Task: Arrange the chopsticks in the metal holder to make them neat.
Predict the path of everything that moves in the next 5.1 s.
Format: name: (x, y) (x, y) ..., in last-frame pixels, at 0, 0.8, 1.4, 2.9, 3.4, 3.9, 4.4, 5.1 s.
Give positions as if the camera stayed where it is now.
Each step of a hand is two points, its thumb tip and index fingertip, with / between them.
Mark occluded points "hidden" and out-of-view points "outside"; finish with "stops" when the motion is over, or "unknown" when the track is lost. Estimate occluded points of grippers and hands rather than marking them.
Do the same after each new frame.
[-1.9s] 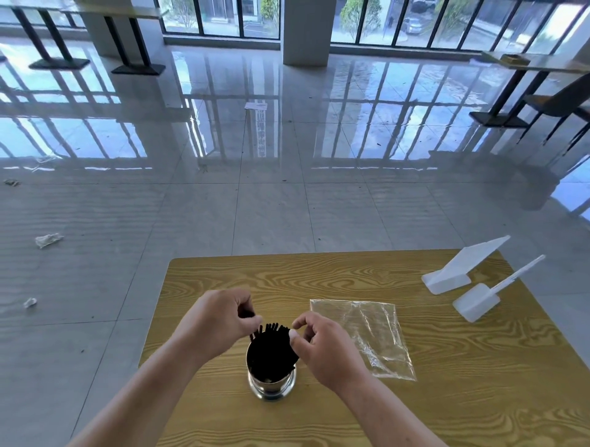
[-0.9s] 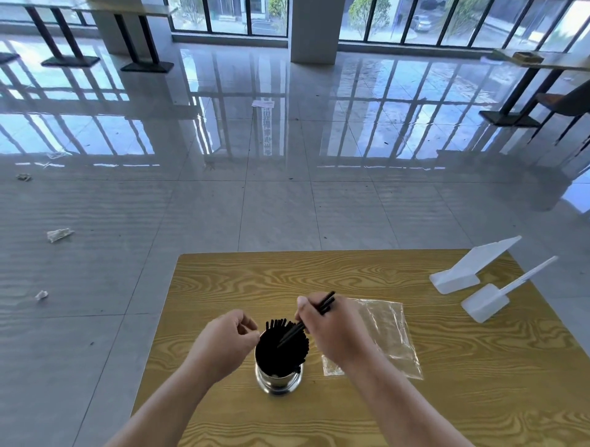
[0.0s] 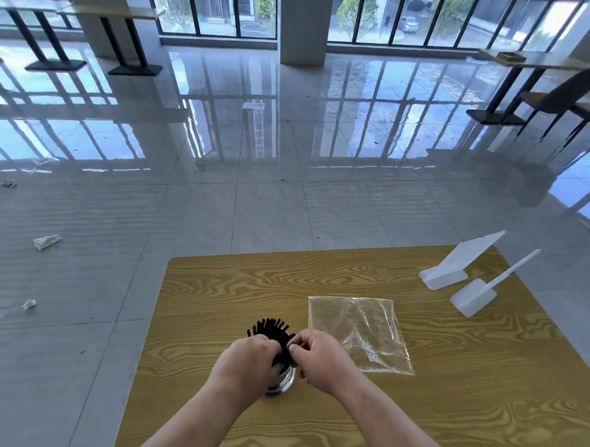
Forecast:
small bunch of black chopsticks: hidden (269, 344) (251, 333) (287, 338) hidden hidden hidden hidden
small bunch of black chopsticks: hidden hidden hidden hidden hidden (265, 351) (256, 332) (282, 278)
left hand: (283, 358)/(276, 358) (273, 339)/(272, 336) (256, 314)/(255, 315) (261, 366)/(243, 318) (286, 376)/(270, 340) (260, 345)/(266, 348) (241, 310)/(245, 312) (249, 284)/(251, 277)
right hand: (294, 348)/(288, 354) (302, 341)/(297, 345) (303, 336)/(297, 344) (274, 332)/(282, 339) (278, 344)/(284, 335) (286, 336)/(284, 335) (296, 329)/(292, 337) (292, 293)/(274, 303)

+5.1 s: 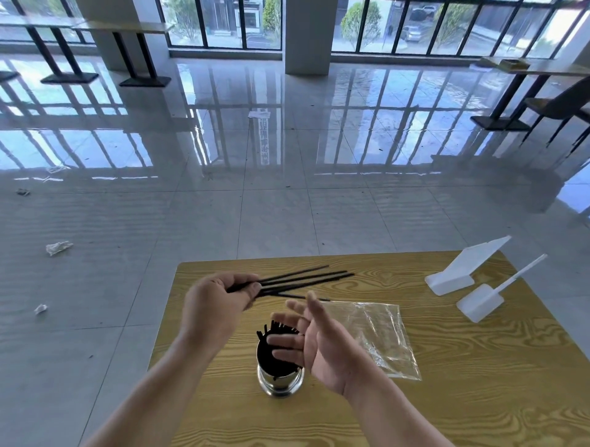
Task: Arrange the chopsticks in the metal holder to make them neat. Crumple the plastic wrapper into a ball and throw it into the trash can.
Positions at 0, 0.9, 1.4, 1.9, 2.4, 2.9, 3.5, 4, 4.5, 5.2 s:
small bunch of black chopsticks: hidden hidden hidden hidden (278, 337) (273, 317) (312, 304) hidden hidden hidden
left hand: (258, 287)/(260, 280) (274, 342)/(265, 323) (291, 374)/(283, 357) (285, 345)/(281, 350) (278, 326)/(279, 328) (260, 297)/(260, 297) (267, 318)/(270, 316) (270, 335)/(259, 309) (301, 330)/(285, 293) (356, 330)/(341, 293)
right hand: (301, 295)/(282, 306) (292, 310)/(292, 314) (292, 343)/(288, 348) (303, 339)/(297, 341) (306, 338)/(300, 342) (311, 337)/(303, 343) (319, 282)/(301, 296) (278, 342)/(289, 331) (308, 328)/(319, 307) (371, 327)/(380, 308)

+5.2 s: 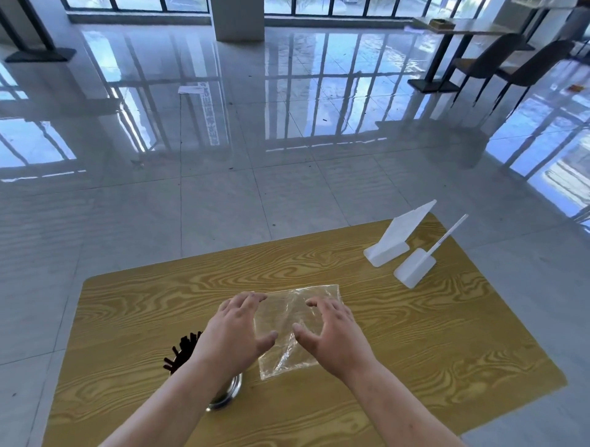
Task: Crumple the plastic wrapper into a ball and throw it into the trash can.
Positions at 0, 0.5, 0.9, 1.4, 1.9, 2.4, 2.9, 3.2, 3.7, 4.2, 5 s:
clear plastic wrapper: (295, 329) (295, 329) (300, 321) (302, 328) (328, 337) (339, 342) (382, 385) (420, 403) outside outside outside
left hand: (279, 330)/(264, 289) (312, 329)/(297, 296) (311, 350)/(295, 306) (305, 341)/(299, 322) (323, 331)/(320, 332) (348, 401)/(342, 315) (386, 420)/(388, 349) (418, 407)/(417, 377) outside/(467, 412) outside/(423, 392) (444, 442)/(437, 384)
right hand: (294, 324)/(307, 299) (313, 322)/(325, 302) (313, 330)/(324, 305) (315, 334)/(323, 311) (324, 322)/(330, 316) (341, 340)/(332, 318) (408, 379)/(365, 360) (432, 402)/(411, 387) outside/(490, 444) outside outside

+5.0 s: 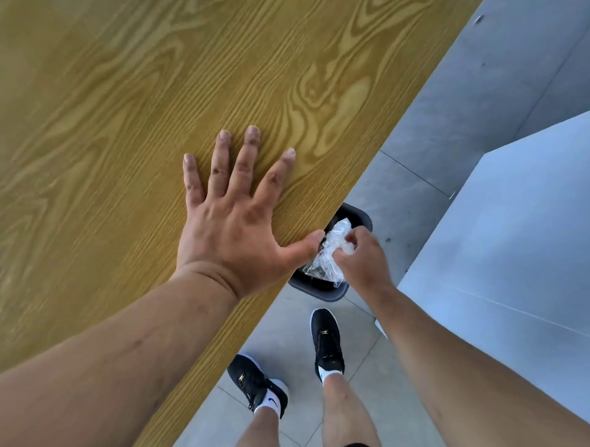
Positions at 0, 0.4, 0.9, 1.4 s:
left hand: (321, 229)/(284, 145) (321, 232)/(285, 148) (323, 231)/(289, 147) (327, 233)/(272, 143)
right hand: (339, 253)/(345, 244) (333, 257)/(337, 249) (339, 266)/(343, 243) (367, 249)/(402, 196)

